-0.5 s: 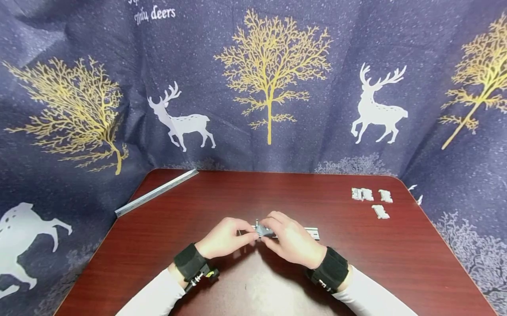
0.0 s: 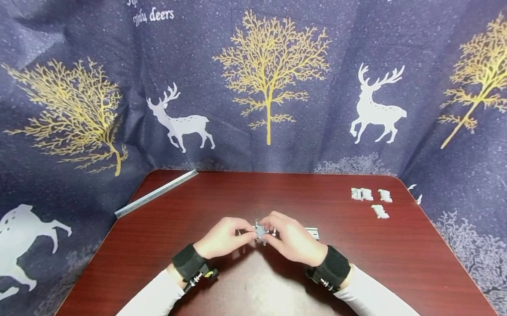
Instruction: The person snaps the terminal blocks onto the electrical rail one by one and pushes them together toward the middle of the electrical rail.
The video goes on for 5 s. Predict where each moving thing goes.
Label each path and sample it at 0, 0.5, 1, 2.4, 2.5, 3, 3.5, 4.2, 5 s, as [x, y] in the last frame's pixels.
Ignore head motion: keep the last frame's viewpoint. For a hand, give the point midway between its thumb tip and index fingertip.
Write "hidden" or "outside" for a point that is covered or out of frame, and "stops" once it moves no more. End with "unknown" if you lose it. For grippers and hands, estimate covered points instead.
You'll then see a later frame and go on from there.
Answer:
grey terminal block: [261, 232] [260, 237] [261, 241] [273, 224] [273, 225] [273, 224] [272, 224] [270, 226] [269, 227]
left hand: [255, 238] [254, 237] [255, 240] [244, 231] [243, 233] stops
right hand: [260, 233] [260, 236] [264, 244] [277, 228] [277, 228] [277, 226] [274, 225] [270, 226] [269, 228]

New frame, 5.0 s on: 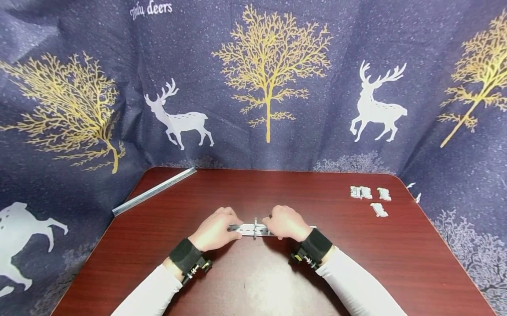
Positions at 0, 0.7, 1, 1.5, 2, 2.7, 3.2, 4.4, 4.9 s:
right hand: [268, 227] [267, 230] [268, 230] [268, 230] [268, 231] [268, 231] [267, 232] [277, 218] [288, 204]

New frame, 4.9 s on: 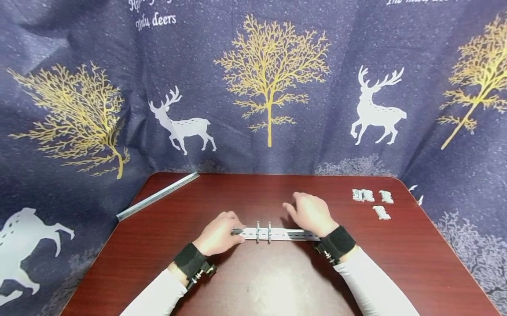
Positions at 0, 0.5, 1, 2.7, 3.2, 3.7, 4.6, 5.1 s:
grey terminal block: [382, 212] [382, 212] hidden hidden hidden hidden [360, 195] [349, 189]
right hand: [290, 207] [324, 192] [364, 190] [382, 213] [384, 213] [382, 212] [364, 202] [350, 189]

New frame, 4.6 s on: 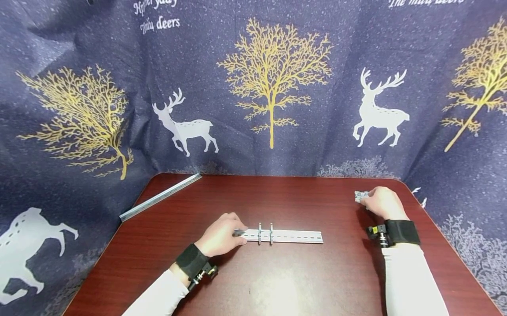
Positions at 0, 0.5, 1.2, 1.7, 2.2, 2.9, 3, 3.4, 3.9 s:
grey terminal block: [362, 197] [352, 191] [328, 191] [312, 194] [296, 201] [278, 214] [276, 216] [268, 223] [266, 228]
left hand: [245, 238] [245, 238] [245, 238] [245, 236] [247, 228] [254, 226] [256, 227] [258, 229] [258, 234]
right hand: [367, 204] [352, 191] [329, 191] [312, 196] [296, 203] [275, 216] [272, 218] [265, 225] [261, 230]

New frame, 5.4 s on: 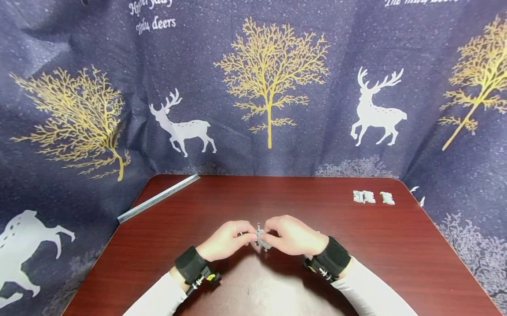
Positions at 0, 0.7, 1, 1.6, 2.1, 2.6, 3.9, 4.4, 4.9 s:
grey terminal block: [264, 240] [276, 222] [281, 219] [281, 225] [282, 227] [281, 229] [279, 234] stops
left hand: [257, 239] [252, 229] [249, 230] [245, 235] stops
right hand: [264, 240] [281, 222] [286, 218] [285, 222] [284, 225] [284, 228] [280, 232] stops

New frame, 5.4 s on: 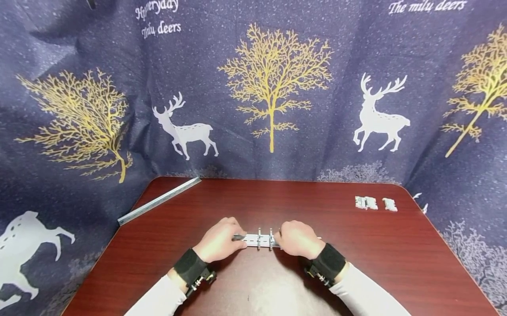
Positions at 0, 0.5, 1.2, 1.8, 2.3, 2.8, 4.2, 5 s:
left hand: [245, 242] [245, 243] [245, 243] [248, 239] [257, 248] [258, 249] [261, 249] [266, 250]

